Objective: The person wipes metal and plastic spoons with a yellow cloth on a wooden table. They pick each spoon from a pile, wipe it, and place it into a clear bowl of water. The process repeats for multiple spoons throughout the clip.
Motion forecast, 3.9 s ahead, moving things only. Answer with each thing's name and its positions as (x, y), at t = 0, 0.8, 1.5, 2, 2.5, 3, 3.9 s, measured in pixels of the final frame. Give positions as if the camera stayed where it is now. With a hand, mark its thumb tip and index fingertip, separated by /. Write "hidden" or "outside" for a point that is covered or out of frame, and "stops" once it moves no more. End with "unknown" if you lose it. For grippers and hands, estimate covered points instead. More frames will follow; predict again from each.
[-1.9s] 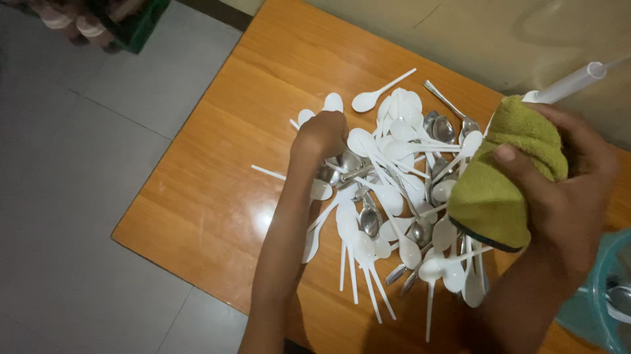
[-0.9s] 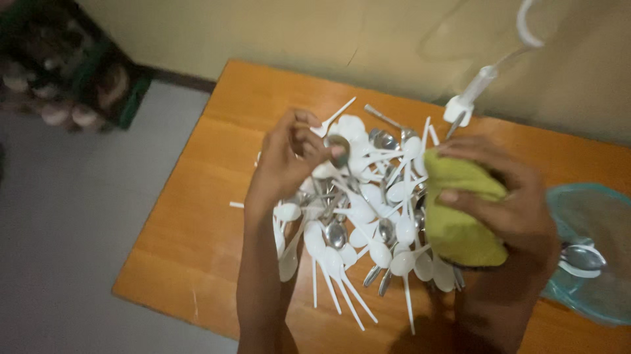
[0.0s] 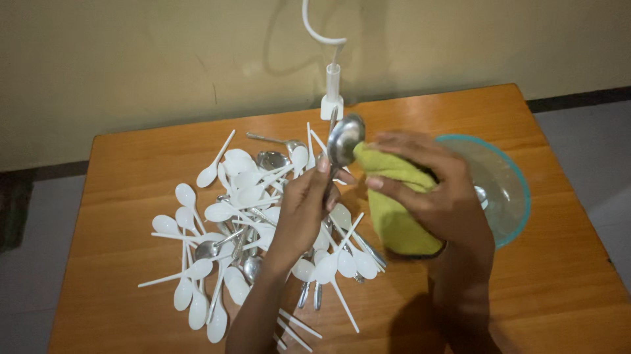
yellow cloth: (399, 202) (378, 180) (366, 155) (372, 156) (374, 162) (352, 172) (379, 176)
metal spoon: (338, 157) (332, 153) (331, 163) (325, 159) (319, 156) (327, 151) (337, 172)
left hand: (322, 166)/(350, 187) (326, 175)/(335, 176) (330, 178)/(331, 183) (318, 175)/(322, 173) (314, 174)/(318, 175) (323, 174)/(325, 168) (331, 185)/(327, 180)
right hand: (370, 190)/(370, 152) (360, 177)/(355, 150) (353, 153)/(350, 127) (354, 151)/(356, 125) (356, 155)/(356, 129) (343, 168)/(336, 141) (355, 161)/(359, 129)

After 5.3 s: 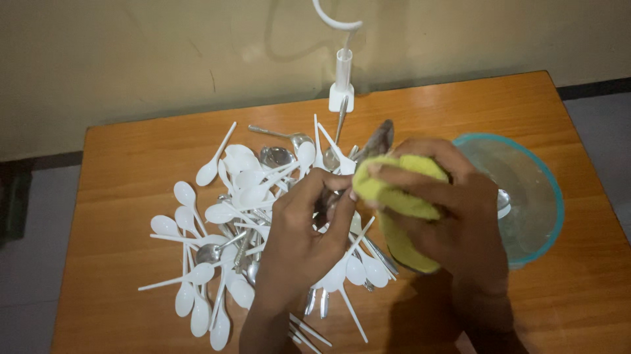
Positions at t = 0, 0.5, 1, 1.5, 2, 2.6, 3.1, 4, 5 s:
yellow cloth: (404, 202) (421, 184) (449, 183) (448, 177) (406, 183) (380, 183) (385, 178) (400, 175) (389, 182)
metal spoon: (363, 162) (362, 160) (382, 176) (378, 184) (352, 154) (341, 148) (344, 158) (356, 172) (356, 170)
left hand: (355, 194)/(348, 189) (352, 189)/(352, 184) (370, 203)/(368, 203) (364, 205)/(367, 202) (345, 175)/(341, 153) (344, 178)/(337, 164) (346, 182)/(344, 176) (356, 196)/(351, 185) (358, 189)/(355, 181)
right hand: (382, 205)/(380, 164) (388, 180)/(400, 143) (415, 178)/(435, 139) (419, 166)/(433, 138) (381, 174)/(383, 142) (367, 173)/(364, 147) (367, 168)/(368, 142) (381, 169)/(381, 146) (373, 170)/(373, 146)

